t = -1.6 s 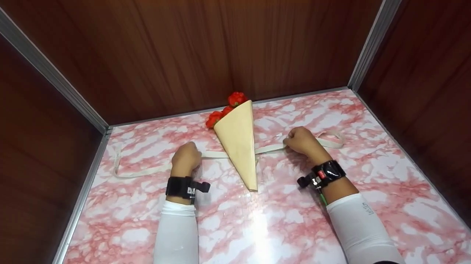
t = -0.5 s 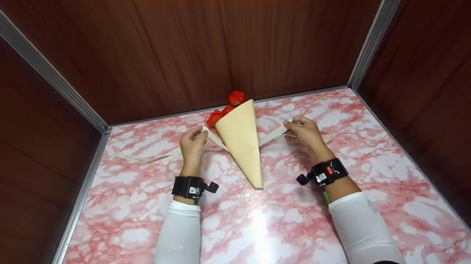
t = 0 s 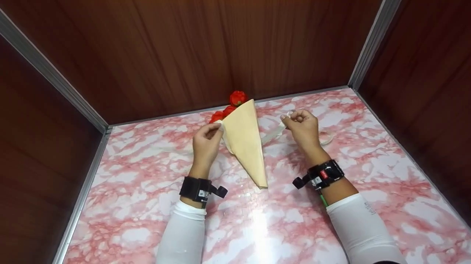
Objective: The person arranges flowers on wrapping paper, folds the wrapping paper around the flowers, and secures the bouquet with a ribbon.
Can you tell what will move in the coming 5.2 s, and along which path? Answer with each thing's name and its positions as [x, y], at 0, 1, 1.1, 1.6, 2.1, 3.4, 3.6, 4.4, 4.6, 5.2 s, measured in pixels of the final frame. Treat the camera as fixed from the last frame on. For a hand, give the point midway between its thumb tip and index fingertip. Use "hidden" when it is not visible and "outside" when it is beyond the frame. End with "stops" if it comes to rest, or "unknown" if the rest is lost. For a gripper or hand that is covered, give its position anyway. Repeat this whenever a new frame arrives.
cream ribbon: [266, 139] [247, 131] [247, 132] [245, 139] [242, 149] [253, 149] [253, 148] [252, 146] stops
left hand: [225, 124] [247, 125] [248, 125] [245, 126] [233, 137] [253, 149] [255, 145] [256, 148] [254, 147] [247, 139]
right hand: [288, 116] [249, 126] [247, 129] [252, 132] [254, 135] stops

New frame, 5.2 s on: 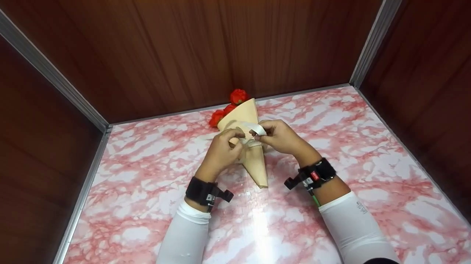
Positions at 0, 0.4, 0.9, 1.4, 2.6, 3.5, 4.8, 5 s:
cream ribbon: [250, 143] [249, 142] [247, 141] [247, 140] [245, 144] [248, 153] stops
left hand: [247, 138] [243, 134] [234, 132] [226, 128] [193, 148] [189, 163] [235, 158] [233, 159]
right hand: [257, 134] [257, 134] [259, 132] [260, 133] [271, 127] [299, 135] [275, 148] [277, 148]

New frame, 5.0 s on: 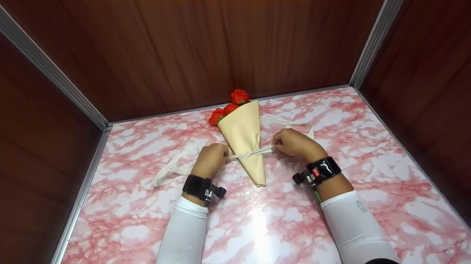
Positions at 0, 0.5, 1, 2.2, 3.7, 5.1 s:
left hand: [233, 158] [226, 158] [223, 160] [226, 155] [232, 132] [236, 137]
right hand: [277, 148] [279, 152] [280, 154] [278, 145] [278, 114] [241, 137]

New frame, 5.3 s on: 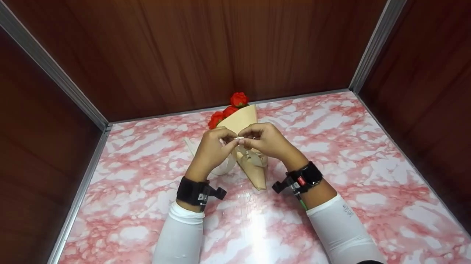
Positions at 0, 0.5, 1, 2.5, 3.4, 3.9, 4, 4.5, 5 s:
left hand: [242, 138] [241, 136] [240, 148] [245, 146] [247, 140] stops
right hand: [242, 138] [246, 137] [250, 134] [253, 133] [249, 137] [258, 166] [258, 171] [259, 170] [261, 165]

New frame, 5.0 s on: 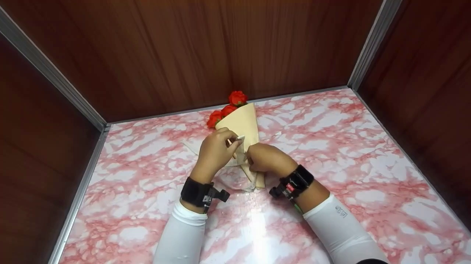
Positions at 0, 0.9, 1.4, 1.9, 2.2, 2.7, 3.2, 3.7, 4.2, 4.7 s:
cream ribbon: [242, 157] [246, 154] [246, 152] [248, 151] [250, 151] [253, 155] stops
left hand: [243, 140] [242, 141] [242, 142] [247, 149] [251, 157] [258, 176] [253, 184] [244, 182] [240, 184] [231, 181]
right hand: [260, 164] [257, 145] [253, 140] [255, 138] [255, 140] [252, 137] [260, 129] [270, 120] [280, 115] [285, 114]

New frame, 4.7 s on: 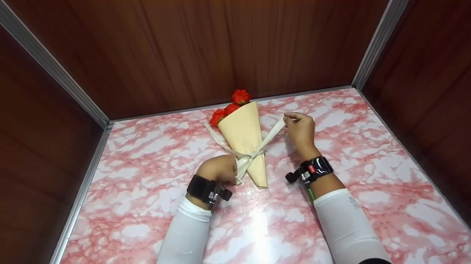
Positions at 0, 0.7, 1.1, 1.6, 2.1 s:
cream ribbon: [253, 155] [252, 155] [251, 155] [251, 155] [242, 159]
left hand: [234, 180] [230, 177] [233, 175] [242, 172] [238, 167]
right hand: [288, 113] [291, 115] [288, 119] [268, 127] [249, 151]

